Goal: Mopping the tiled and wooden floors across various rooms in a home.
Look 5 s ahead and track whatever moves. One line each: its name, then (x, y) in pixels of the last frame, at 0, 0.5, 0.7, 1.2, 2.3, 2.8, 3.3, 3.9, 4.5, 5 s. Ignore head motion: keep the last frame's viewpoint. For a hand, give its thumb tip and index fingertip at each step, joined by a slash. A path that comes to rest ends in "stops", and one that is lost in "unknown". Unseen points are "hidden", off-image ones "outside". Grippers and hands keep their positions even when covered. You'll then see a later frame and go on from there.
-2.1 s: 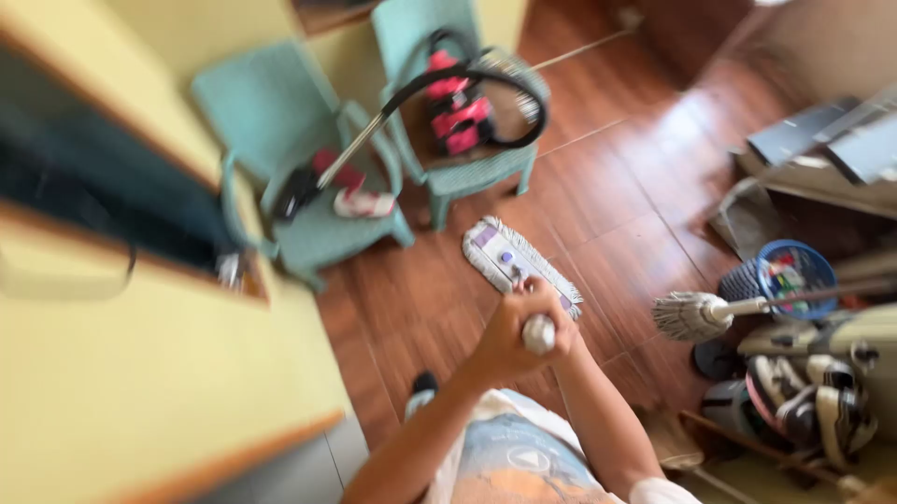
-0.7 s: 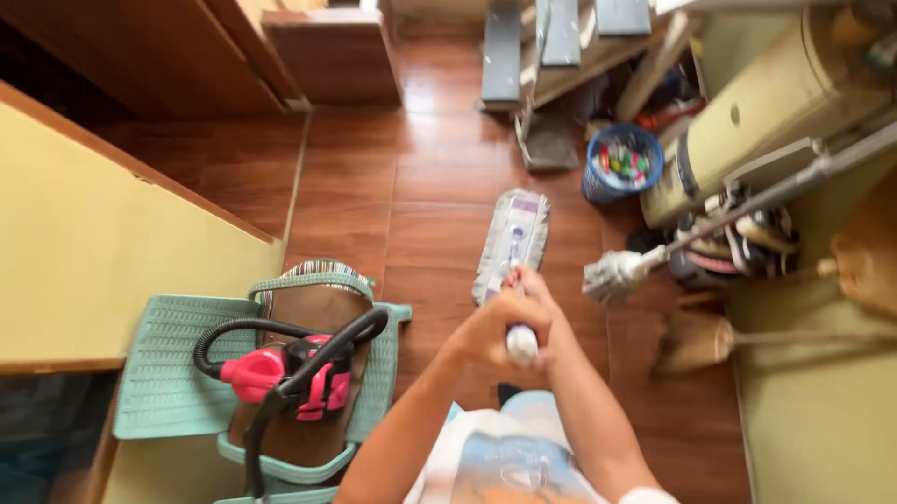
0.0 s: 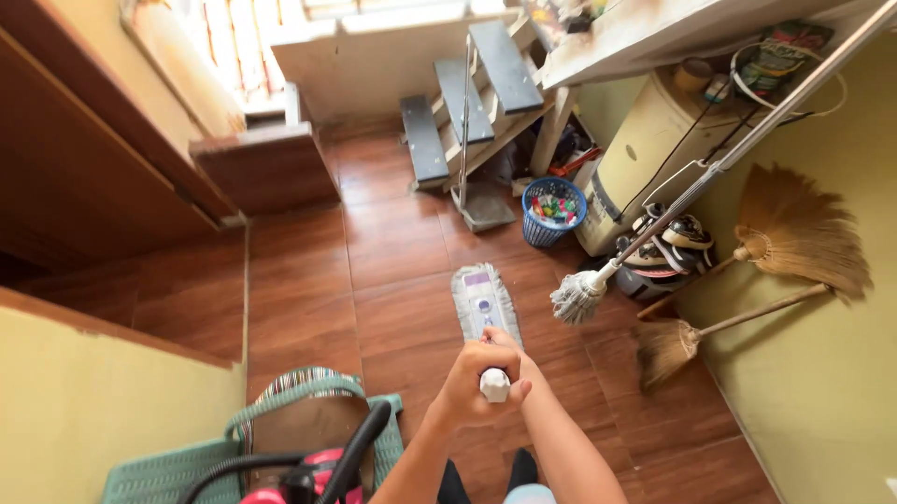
flat mop with white and purple head: (486, 311) (501, 323) (551, 324) (610, 388) (496, 296) (585, 421) outside outside outside outside
left hand: (524, 386)/(500, 390) (580, 394)/(556, 390) (594, 402)/(571, 401) (618, 406)/(588, 412) (528, 335)/(509, 342) (802, 435)/(758, 430) outside outside outside unknown
right hand: (481, 328)/(486, 339) (508, 342)/(511, 353) (532, 338)/(533, 346) (555, 377)/(559, 384) (471, 310)/(471, 317) (620, 364)/(613, 374) outside outside outside outside

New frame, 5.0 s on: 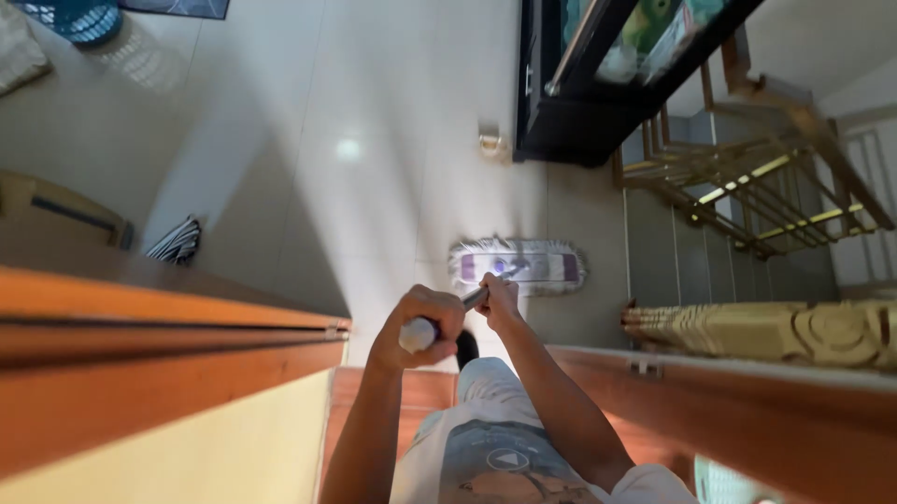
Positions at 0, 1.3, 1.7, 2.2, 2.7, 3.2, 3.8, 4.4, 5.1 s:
flat mop with white and purple head: (507, 270) outside outside outside outside outside outside outside outside
left hand: (457, 353)/(439, 342) outside outside outside outside outside outside outside outside
right hand: (481, 277)/(487, 287) (343, 66)/(346, 73) outside outside outside outside outside outside (503, 22)/(497, 18)

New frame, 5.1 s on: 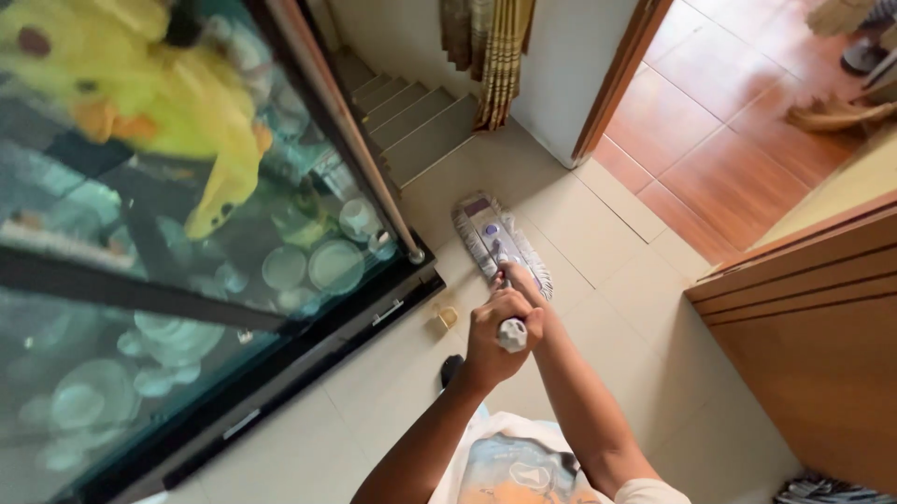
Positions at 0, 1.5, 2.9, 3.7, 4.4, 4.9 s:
flat mop with white and purple head: (499, 249) (644, 214) (605, 332) (621, 366) outside outside
left hand: (538, 305)/(522, 316) (669, 264)/(647, 264) (555, 502)/(548, 482) (571, 503)/(550, 497) outside outside
right hand: (496, 267)/(500, 273) (623, 241)/(618, 250) (568, 360)/(568, 364) (562, 364)/(564, 365) (680, 473)/(673, 482) (696, 489)/(692, 495)

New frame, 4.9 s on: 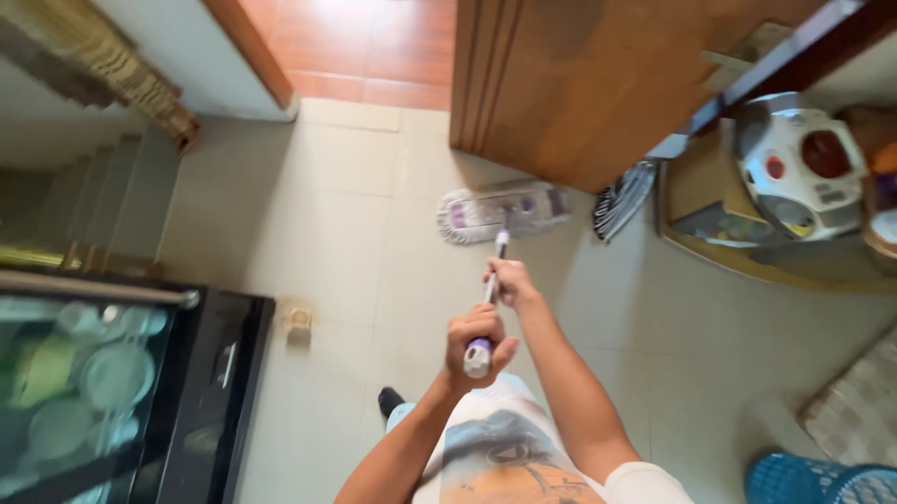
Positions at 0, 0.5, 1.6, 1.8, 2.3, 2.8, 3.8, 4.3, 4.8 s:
flat mop with white and purple head: (503, 224) (450, 249) (120, 242) (192, 248) (405, 283) (481, 296) (432, 452) outside (622, 493)
left hand: (507, 336)/(489, 345) (422, 385)/(398, 372) (103, 344)/(98, 365) (117, 380)/(123, 403) (346, 433)/(348, 446) (514, 472)/(496, 482) outside outside outside
right hand: (488, 260)/(489, 265) (449, 272)/(454, 278) (182, 296)/(182, 277) (219, 303)/(220, 302) (390, 321)/(393, 323) (470, 314)/(469, 319) (439, 452)/(427, 457) outside outside

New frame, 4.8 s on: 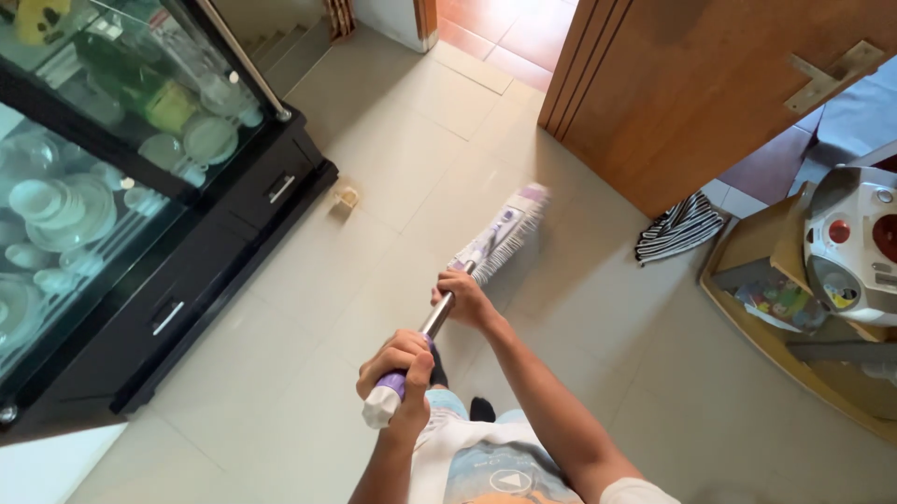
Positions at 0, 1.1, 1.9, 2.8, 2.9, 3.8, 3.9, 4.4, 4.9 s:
flat mop with white and purple head: (491, 245) (545, 153) (715, 306) (477, 282) (450, 278) (623, 396) (650, 420) (530, 405) (260, 454)
left hand: (428, 352)/(419, 370) (456, 163)/(439, 175) (684, 347)/(671, 343) (431, 389)/(435, 399) (381, 403)/(388, 413) (534, 470)/(525, 469) outside outside outside
right hand: (433, 293)/(447, 298) (481, 199)/(488, 205) (648, 318)/(650, 329) (430, 316)/(439, 315) (400, 332)/(409, 329) (551, 392)/(559, 399) (581, 410)/(587, 419) (482, 397)/(495, 407) (296, 479)/(289, 467)

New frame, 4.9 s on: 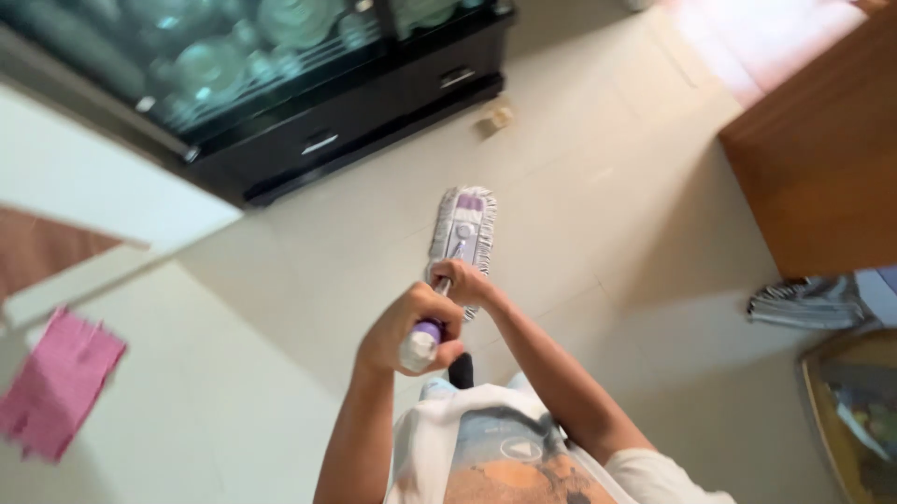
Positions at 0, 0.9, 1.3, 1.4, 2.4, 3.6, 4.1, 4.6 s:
flat mop with white and purple head: (460, 245) (604, 157) (561, 160) (518, 164) (696, 62) (686, 77) (577, 100) (474, 85)
left hand: (452, 349)/(436, 345) (581, 211)/(577, 218) (559, 217)/(549, 230) (538, 235)/(527, 248) (719, 85)/(698, 81) (702, 96)/(694, 123) (703, 138)/(687, 147) (563, 128)/(565, 140)
right hand: (436, 294)/(435, 283) (554, 206)/(563, 209) (513, 220)/(523, 220) (476, 233)/(487, 233) (629, 137)/(637, 129) (600, 171)/(608, 166) (545, 179)/(542, 174) (475, 178)/(480, 166)

